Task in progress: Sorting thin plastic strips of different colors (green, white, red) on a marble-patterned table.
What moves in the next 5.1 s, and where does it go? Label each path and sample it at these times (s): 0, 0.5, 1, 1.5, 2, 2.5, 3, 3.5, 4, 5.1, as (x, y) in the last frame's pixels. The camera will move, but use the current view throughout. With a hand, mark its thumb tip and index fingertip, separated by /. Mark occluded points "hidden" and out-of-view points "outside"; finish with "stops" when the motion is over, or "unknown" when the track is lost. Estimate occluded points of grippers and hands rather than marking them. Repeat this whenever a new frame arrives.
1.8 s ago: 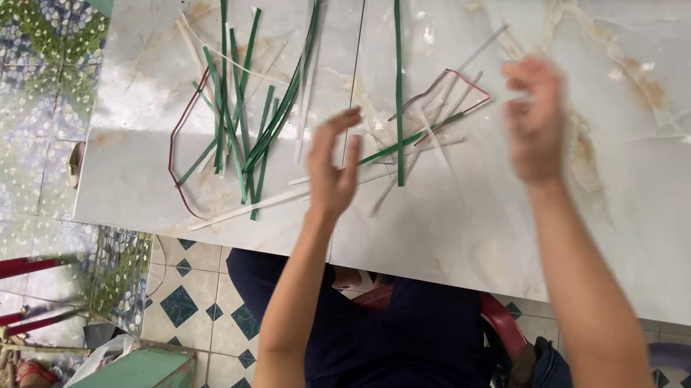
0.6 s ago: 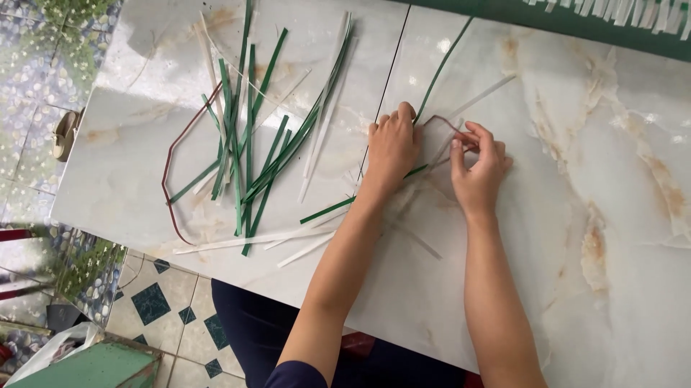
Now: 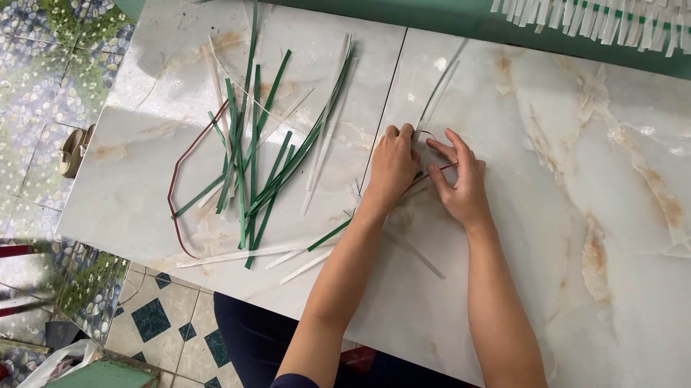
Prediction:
red U-shaped bent strip: (443, 153) (463, 140) (463, 154) (434, 145) (438, 174) (433, 170) (439, 199) (434, 169) (437, 151) (474, 173)
long green strip: (425, 110) (421, 127) (424, 150) (365, 153) (365, 153) (365, 153) (365, 153) (365, 153) (367, 158) (356, 145)
short green strip: (343, 226) (343, 226) (343, 226) (343, 226) (343, 226) (343, 226) (343, 226) (343, 226) (331, 209) (329, 194)
left hand: (409, 156)/(409, 142) (429, 135)/(431, 125) (421, 143)/(425, 136) outside outside (251, 369)/(267, 386) (262, 348)/(256, 362) (395, 228)/(364, 164) (383, 191)/(387, 183) (411, 172)/(415, 174)
right hand: (432, 167)/(447, 131) (440, 160)/(434, 143) (426, 164)/(430, 142) (409, 157)/(429, 128) (428, 172)/(447, 145) (429, 174)/(444, 145) (425, 183)/(437, 153) (444, 171)/(467, 152) (428, 183)/(439, 176) (484, 170)/(486, 172)

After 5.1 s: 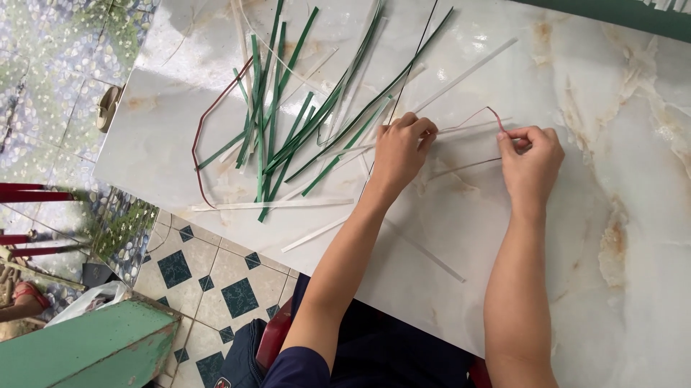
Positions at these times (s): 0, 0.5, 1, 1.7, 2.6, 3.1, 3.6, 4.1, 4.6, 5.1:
red U-shaped bent strip: (491, 129) (619, 135) (581, 126) (604, 106) stops
translucent white strip: (426, 252) (426, 252) (426, 252) hidden (429, 205) (442, 160) (463, 84) (474, 82) stops
long white strip: (453, 131) (424, 121) (410, 132) (380, 135) stops
left hand: (428, 132)/(432, 135) (403, 135)/(410, 132) (414, 156)/(420, 140) (429, 225)/(426, 226) (396, 211)/(408, 210) (453, 135)/(452, 125) (454, 85)/(450, 66) (467, 83)/(468, 61) (473, 90)/(473, 62) (470, 89)/(474, 62)
right hand: (505, 135)/(507, 138) (622, 155)/(629, 154) (593, 124)/(600, 113) (544, 121)/(547, 114) (503, 131)/(509, 120) (513, 133)/(518, 120) (455, 148)/(453, 143) (461, 136)/(456, 136) (465, 141)/(463, 130) (461, 141)/(465, 129)

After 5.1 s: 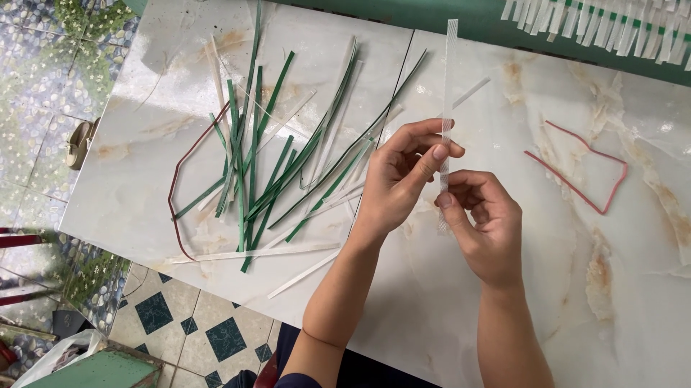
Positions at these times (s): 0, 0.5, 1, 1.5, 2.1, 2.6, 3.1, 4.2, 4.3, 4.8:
translucent white strip: (447, 127) (468, 128) (497, 114) (522, 130) (519, 135) (496, 139) (495, 136) (510, 147) (518, 147) (510, 149)
left hand: (448, 149)/(449, 122) (468, 151)/(474, 131) (480, 162)/(485, 144) stops
right hand: (443, 195)/(446, 182) (454, 179)/(452, 175) (459, 170)/(455, 173) (461, 171)/(457, 174) stops

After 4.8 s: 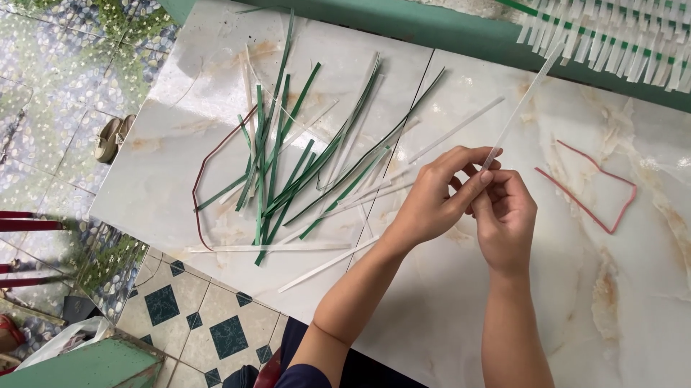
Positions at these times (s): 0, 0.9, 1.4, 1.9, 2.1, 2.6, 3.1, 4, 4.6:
translucent white strip: (511, 124) (482, 155) (479, 163) stops
long white strip: (389, 190) (389, 190) (389, 190) (389, 190) (417, 177) (484, 194) (488, 166) (470, 204) (419, 350)
left hand: (491, 174)/(499, 152) (446, 192)/(445, 165) (442, 196)/(442, 166) (427, 184)/(434, 168) (436, 178)/(443, 171) (500, 198)/(516, 188) (497, 203)/(496, 161) (464, 204)/(453, 218) (420, 335)/(421, 349)
right hand: (473, 181)/(470, 184) (476, 183)/(492, 166) (482, 176)/(482, 176) (491, 172)/(486, 173) (494, 172)/(488, 175) (461, 187)/(468, 192) (494, 177)/(500, 200) (509, 175)/(500, 182) (450, 310)/(446, 313)

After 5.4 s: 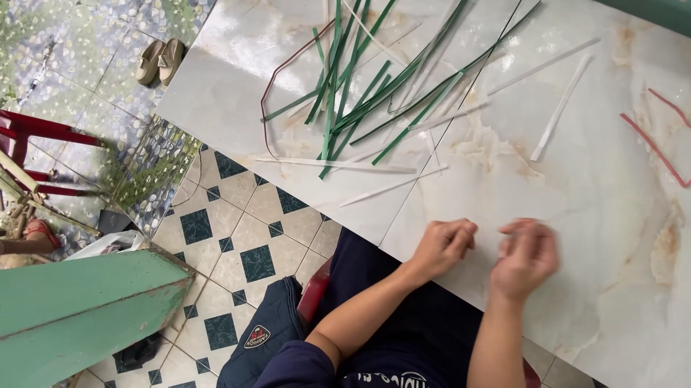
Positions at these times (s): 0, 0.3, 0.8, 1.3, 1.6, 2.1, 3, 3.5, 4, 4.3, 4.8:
long white strip: hidden hidden (526, 156) (508, 142) stops
translucent white strip: (394, 186) (394, 186) (412, 187) (494, 203) (542, 198) (532, 219) (547, 231) (536, 247) (539, 252) stops
short thin clear strip: (433, 150) (433, 150) (433, 150) (440, 156) (445, 160) (452, 167) (445, 181) (444, 180) (439, 179) (434, 174) (422, 183)
left hand: (469, 224)/(470, 246) (399, 189)/(401, 176) (404, 186)/(413, 175) (462, 174)/(471, 160) (440, 184)/(452, 168) (443, 187)/(452, 179) (429, 194)/(439, 184) (429, 199)/(436, 185) (424, 195)/(431, 183) (422, 194)/(426, 182) (407, 199)/(410, 192)
right hand: (534, 222)/(522, 230) (520, 225)/(506, 229) (483, 220)/(477, 237) (492, 212)/(486, 214) (528, 222)/(531, 215) (538, 246)/(538, 236) (585, 240)/(578, 231) (559, 254)/(547, 250) (597, 261)/(588, 254) (608, 264)/(600, 263) (580, 267)/(574, 264)

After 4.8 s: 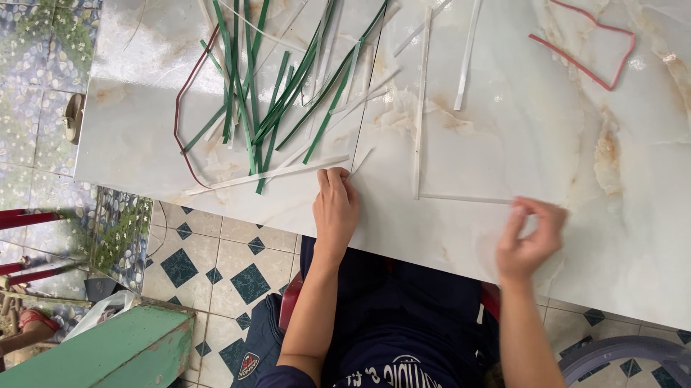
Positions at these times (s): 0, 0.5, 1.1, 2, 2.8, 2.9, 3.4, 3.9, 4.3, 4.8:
red U-shaped bent strip: (594, 43) (594, 43) (594, 43) (594, 43) (594, 43) (594, 43) (457, 53) (425, 83) (466, 64) (394, 83)
short green strip: (331, 106) (331, 106) (331, 106) (331, 106) (331, 106) (331, 106) (311, 148) (356, 74) (342, 57) (298, 97)
translucent white strip: (468, 54) (468, 54) (468, 54) (468, 54) (468, 54) (468, 54) (425, 45) (367, 67) stops
long white strip: (422, 102) (422, 102) (422, 102) (435, 97) (433, 89) (375, 57) stops
translucent white strip: (484, 199) (484, 199) (484, 199) (484, 199) (474, 167) (449, 165) stops
short thin clear strip: (360, 164) (407, 193) (438, 149) (437, 169) hidden hidden hidden hidden hidden hidden
left hand: (344, 187)/(345, 179) (402, 191)/(404, 190) (422, 195)/(411, 161) (407, 191)/(414, 160) (400, 173)/(385, 144) (401, 176)/(375, 141) (402, 150)/(341, 79) (358, 106)/(331, 67) (323, 86)/(327, 71) (290, 37)/(286, 39)
right hand: (519, 206)/(514, 204) (411, 194)/(409, 191) (445, 168)/(447, 163) (445, 166)/(438, 157) (410, 166)/(390, 149) (434, 136)/(424, 113) (440, 104)/(461, 71) (440, 101)/(451, 75) (488, 78)/(488, 63) (414, 58)/(416, 48)

